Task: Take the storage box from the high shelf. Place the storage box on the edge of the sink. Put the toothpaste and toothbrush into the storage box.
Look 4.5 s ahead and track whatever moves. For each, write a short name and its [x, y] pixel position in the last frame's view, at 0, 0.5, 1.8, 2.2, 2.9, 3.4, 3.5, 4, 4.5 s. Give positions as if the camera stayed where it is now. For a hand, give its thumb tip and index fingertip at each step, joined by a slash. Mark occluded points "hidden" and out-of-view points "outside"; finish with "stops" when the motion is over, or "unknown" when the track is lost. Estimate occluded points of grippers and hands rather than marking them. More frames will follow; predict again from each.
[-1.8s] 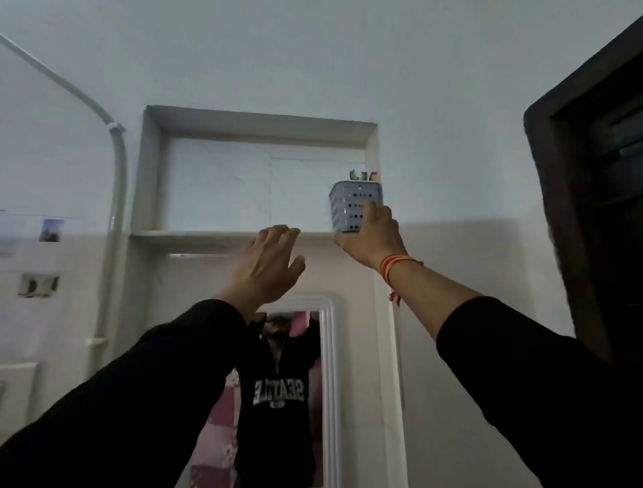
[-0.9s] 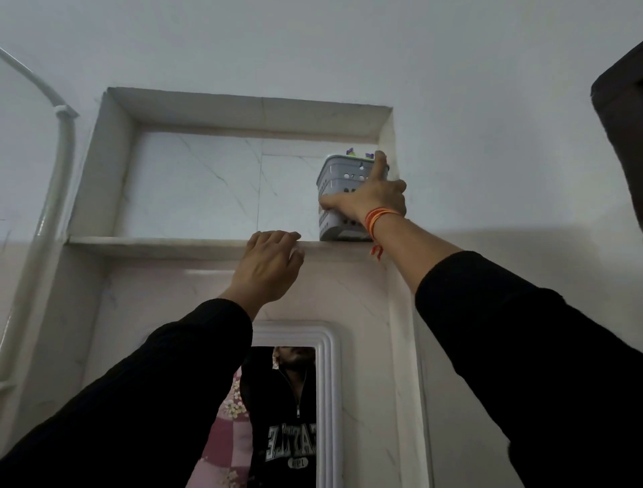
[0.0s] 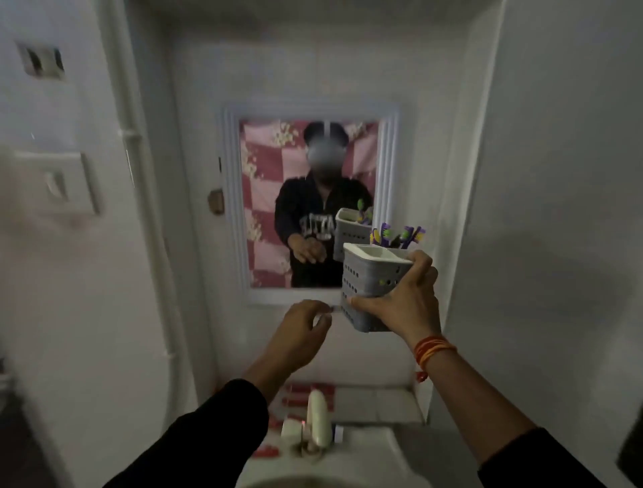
gray perforated storage box: [377, 287] [369, 410] [370, 435] [367, 433] [365, 437] [364, 436] stops
red and purple toothpaste tube: hidden [330, 429] [314, 435] [325, 401] [347, 410] stops
small red toothpaste tube: hidden [319, 395] [319, 395] [319, 395] [319, 395] [319, 395] [319, 395] [319, 380] [349, 366]
left hand: [327, 315]/[329, 311] [311, 390]/[316, 403] [297, 416]/[292, 418] [317, 376]/[324, 376] [351, 391]/[355, 389] [304, 391]/[310, 389] [313, 404]/[316, 393] [328, 379]/[324, 373] [348, 363]/[345, 355]
right hand: [347, 300]/[402, 254] [338, 447]/[378, 412] [358, 478]/[377, 428] [358, 476]/[376, 428] [356, 475]/[373, 429] [359, 482]/[372, 435] [358, 484]/[371, 436] [358, 481]/[369, 431] [359, 484]/[368, 430]

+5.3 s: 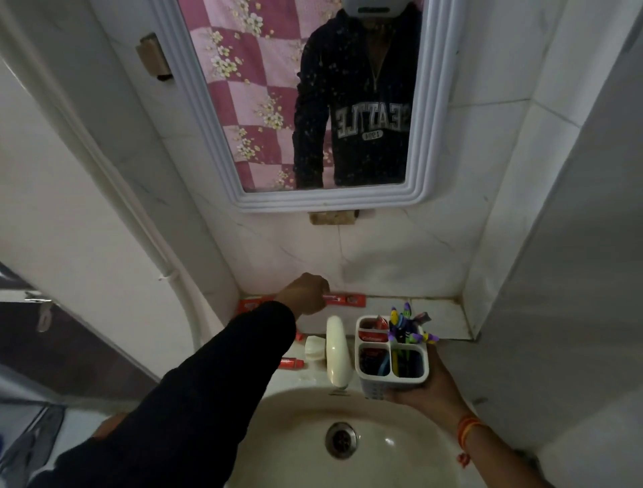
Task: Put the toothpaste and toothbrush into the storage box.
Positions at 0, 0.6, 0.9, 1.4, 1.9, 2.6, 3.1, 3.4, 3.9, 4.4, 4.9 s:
small red toothpaste tube: [339, 299] [347, 289] [367, 281] hidden hidden hidden hidden hidden hidden hidden hidden
small red toothpaste tube: [289, 363] [289, 363] [289, 363] [289, 363] [285, 365] [307, 309] [372, 336] hidden hidden hidden hidden
small red toothpaste tube: [298, 336] [298, 336] [298, 336] [298, 336] [298, 336] [298, 336] [298, 336] [298, 336] [298, 336] [296, 321] [373, 320]
left hand: [320, 301]/[325, 295] [348, 296]/[346, 281] [379, 288]/[371, 256] [366, 312]/[362, 311] [268, 365]/[277, 359] [294, 291]/[305, 282] [366, 318]/[363, 304] [373, 329]/[372, 320] [290, 323]/[297, 317] [299, 320]/[294, 318] [360, 310]/[359, 294]

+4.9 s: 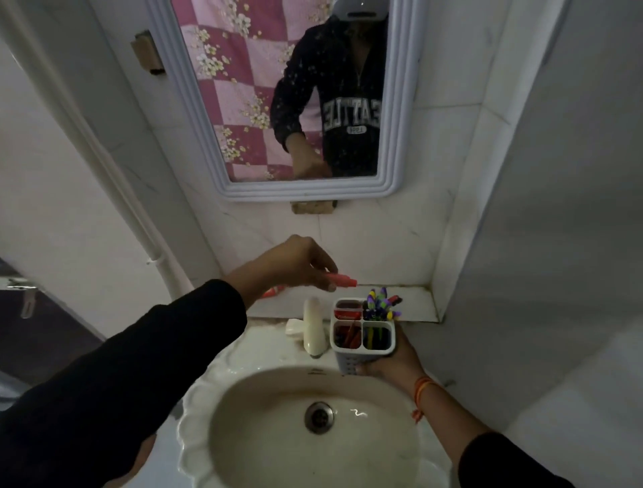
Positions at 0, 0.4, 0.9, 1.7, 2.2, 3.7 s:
gray perforated storage box: [363, 334] [363, 343] [366, 334] [362, 333] [363, 338] [410, 293]
small red toothpaste tube: [336, 279] [377, 338] hidden hidden hidden hidden
large red Closeup toothpaste tube: [271, 292] [271, 292] [252, 287] [282, 284] [367, 298] [420, 281]
left hand: [334, 287]/[335, 275] [370, 331]/[367, 313] [273, 291]/[277, 287] [292, 297]/[293, 273] [365, 293]/[361, 275] [402, 259]/[400, 274]
right hand: [355, 373]/[368, 327] [356, 374]/[370, 330] [357, 374]/[374, 327] [353, 371]/[369, 325] [358, 375]/[370, 333] [410, 316]/[417, 285]

